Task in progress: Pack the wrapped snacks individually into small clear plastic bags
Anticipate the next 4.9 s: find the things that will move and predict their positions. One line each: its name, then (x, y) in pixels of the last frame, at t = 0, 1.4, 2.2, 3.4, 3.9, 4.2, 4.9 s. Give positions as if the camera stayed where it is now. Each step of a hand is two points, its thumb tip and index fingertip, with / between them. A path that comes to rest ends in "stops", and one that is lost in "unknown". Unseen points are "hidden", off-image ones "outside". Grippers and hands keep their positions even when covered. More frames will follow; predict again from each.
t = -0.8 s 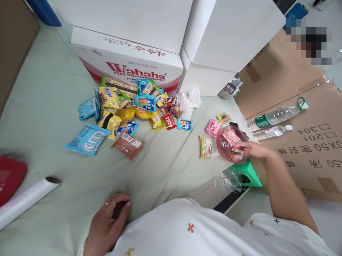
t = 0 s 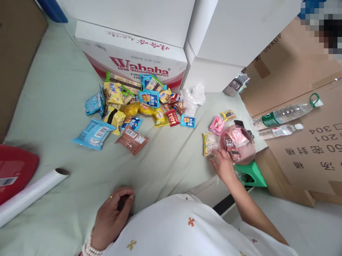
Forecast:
yellow and red snack packet: (209, 144) (242, 147) (228, 145) stops
pink snack packet: (217, 125) (217, 125) (217, 125) (254, 151) (243, 148) stops
right hand: (212, 160)/(211, 152) (248, 148)/(244, 146) (227, 120)/(228, 116) (254, 146)/(252, 143) (245, 144)/(243, 147) (246, 146)/(247, 147) (229, 117)/(224, 109)

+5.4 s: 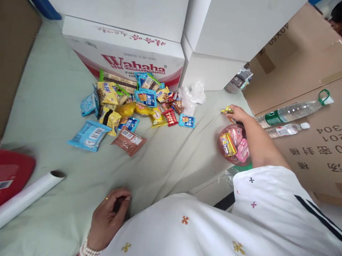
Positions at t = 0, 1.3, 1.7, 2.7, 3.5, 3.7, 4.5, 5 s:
small yellow snack packet: (228, 110) (244, 133) (232, 99) stops
clear plastic bag: hidden hidden hidden (156, 141) (160, 153) (164, 150) (160, 142) (165, 144)
left hand: (128, 196)/(130, 195) (129, 197)/(131, 195) (128, 198)/(130, 196) (140, 161)/(146, 160) (155, 158)/(155, 162) (147, 158)/(145, 162) (155, 159)/(152, 158) (139, 162)/(134, 158)
right hand: (227, 114)/(229, 109) (246, 137)/(248, 130) (228, 161)/(227, 154) (166, 155)/(162, 156) (161, 154)/(162, 155) (175, 146)/(177, 147) (182, 134)/(183, 131) (165, 141)/(163, 138)

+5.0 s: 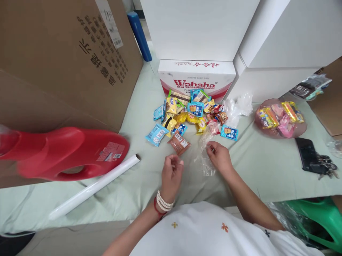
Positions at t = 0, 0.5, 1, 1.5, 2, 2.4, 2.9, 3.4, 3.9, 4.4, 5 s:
clear plastic bag: (206, 151) (201, 162) (199, 161) (201, 169) (214, 173) (214, 173) (214, 173) (214, 173) (210, 162) (211, 164) (206, 164)
golden yellow snack packet: (201, 125) (201, 125) (201, 125) (201, 125) (201, 125) (201, 125) (209, 171) (211, 170) (211, 170) (211, 170) (203, 166)
left hand: (187, 162)/(183, 158) (192, 147)/(194, 153) (181, 147)/(190, 148) (176, 165)/(167, 155) (197, 181)/(195, 160) (198, 185)/(194, 160) (197, 182)/(191, 156) (190, 201)/(199, 179) (188, 168)/(189, 173) (196, 169)/(194, 167) (191, 159)/(188, 157)
right hand: (207, 149)/(205, 145) (218, 155)/(217, 159) (213, 150)/(214, 151) (221, 154)/(223, 157) (241, 152)/(242, 151) (205, 128)/(200, 124) (219, 165)/(218, 165) (234, 197)/(228, 195) (226, 161)/(229, 167) (213, 147)/(211, 140) (215, 173)/(202, 170)

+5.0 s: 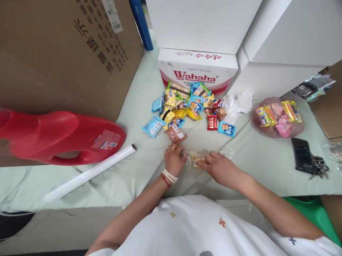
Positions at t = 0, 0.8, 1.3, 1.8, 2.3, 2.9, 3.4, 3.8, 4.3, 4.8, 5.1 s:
clear plastic bag: (201, 158) (210, 163) (196, 160) (263, 137) (272, 106) stops
golden yellow snack packet: (197, 159) (208, 163) (196, 160) (263, 137) (272, 106) stops
clear plastic bag: hidden hidden hidden hidden (233, 110) (232, 118) (200, 157) (198, 141) (203, 149) (202, 143) (193, 143)
left hand: (186, 152)/(184, 150) (202, 161)/(202, 152) (197, 163)/(196, 153) (207, 179)/(207, 156) (166, 180)/(161, 167) (166, 176)/(167, 172) (201, 154)/(199, 156) (179, 154)/(178, 157) (201, 154)/(199, 154) (172, 146)/(168, 148) (176, 150)/(172, 150)
right hand: (208, 167)/(197, 163) (219, 163)/(221, 158) (203, 161)/(198, 160) (262, 142)/(265, 137) (278, 104)/(282, 107) (233, 126)/(232, 127) (205, 161)/(202, 160) (211, 146)/(213, 147) (208, 149)/(210, 148) (229, 150)/(231, 152) (204, 148)/(208, 140)

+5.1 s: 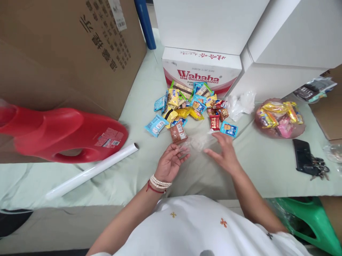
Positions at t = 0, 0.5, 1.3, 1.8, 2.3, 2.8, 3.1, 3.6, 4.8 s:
clear plastic bag: (198, 142) (182, 161) (194, 153) (205, 160) (202, 172) (202, 172) (202, 172) (202, 172) (209, 154)
brown snack packet with barcode: (178, 132) (178, 132) (178, 132) (178, 132) (178, 132) (177, 127) (209, 125) (197, 158) (199, 157)
left hand: (180, 149)/(176, 150) (169, 140)/(163, 142) (165, 140)/(162, 136) (180, 170)/(185, 155) (184, 167)/(187, 156) (181, 175)/(181, 161) (180, 171)/(179, 158) (171, 185)/(182, 172) (187, 160)/(193, 154)
right hand: (207, 148)/(211, 140) (203, 148)/(203, 150) (221, 133)/(222, 125) (235, 135)/(238, 128) (214, 146)/(211, 146) (179, 125)/(180, 126) (210, 123)/(207, 124) (206, 169)/(203, 158) (199, 139)/(198, 129)

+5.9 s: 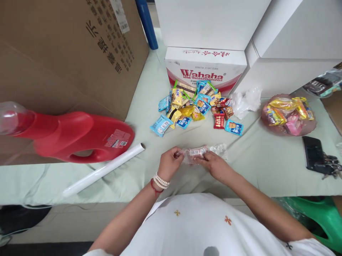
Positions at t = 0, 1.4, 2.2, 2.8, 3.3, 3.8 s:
clear plastic bag: (203, 153) (205, 148) (232, 139) hidden hidden (289, 118)
brown snack packet with barcode: (196, 154) (203, 147) (231, 139) hidden hidden (289, 118)
left hand: (185, 154)/(183, 156) (208, 174)/(211, 151) (201, 159)/(200, 155) (180, 171)/(177, 168) (176, 170)/(175, 168) (172, 178)/(172, 177)
right hand: (205, 162)/(193, 160) (210, 150)/(209, 143) (238, 139)/(234, 135) unknown

